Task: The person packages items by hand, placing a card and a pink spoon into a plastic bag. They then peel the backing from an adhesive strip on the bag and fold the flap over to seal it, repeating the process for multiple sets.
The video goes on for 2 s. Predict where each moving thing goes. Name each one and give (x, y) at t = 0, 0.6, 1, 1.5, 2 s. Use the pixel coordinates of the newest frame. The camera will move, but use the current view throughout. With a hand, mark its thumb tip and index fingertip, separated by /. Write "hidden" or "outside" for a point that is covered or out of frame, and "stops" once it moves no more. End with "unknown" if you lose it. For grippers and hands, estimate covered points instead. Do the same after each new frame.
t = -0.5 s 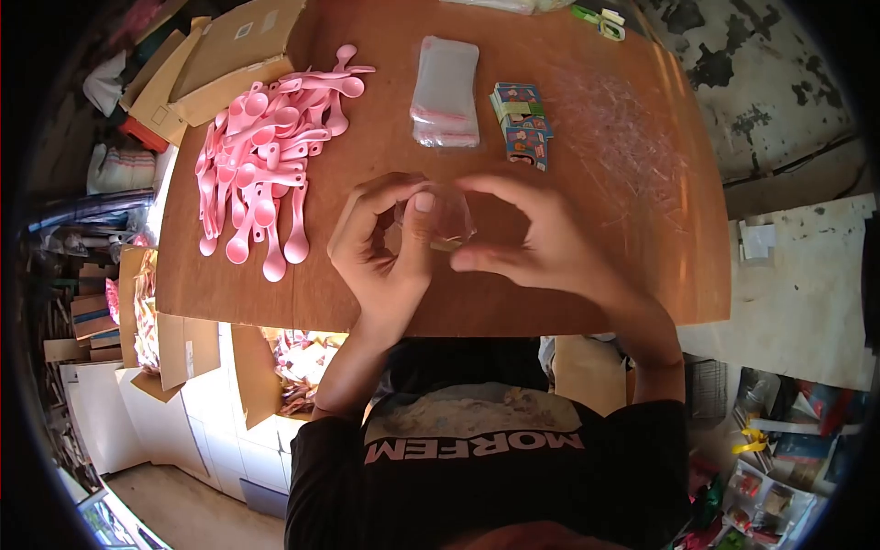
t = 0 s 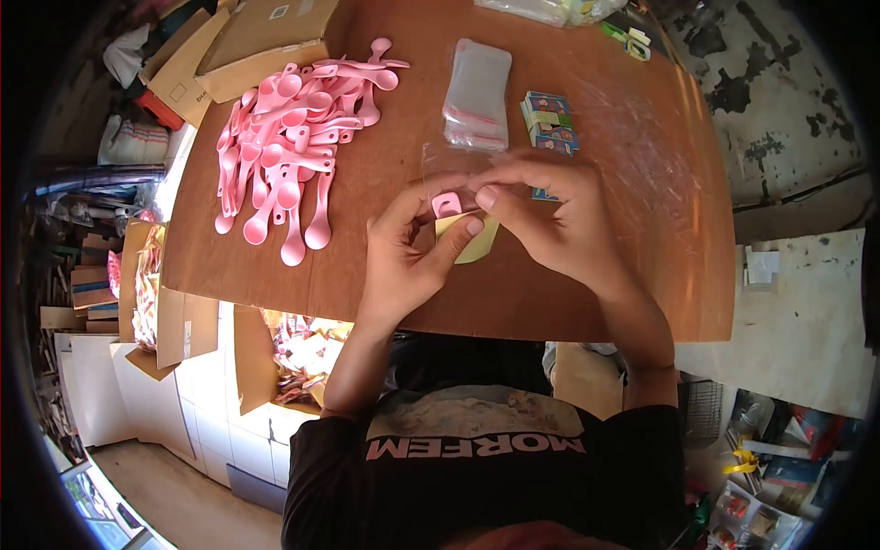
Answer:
clear plastic bag with yellow card and pink spoon: (467, 231) (480, 258) (480, 271) (479, 293) (471, 294)
left hand: (480, 226)/(462, 173) (475, 248)/(473, 207) (444, 226)/(463, 217) (432, 240)/(452, 228) (423, 243)/(447, 239)
right hand: (493, 198)/(479, 179) (514, 232)/(508, 212) (516, 232)/(512, 217) (520, 245)/(510, 237) (528, 250)/(507, 251)

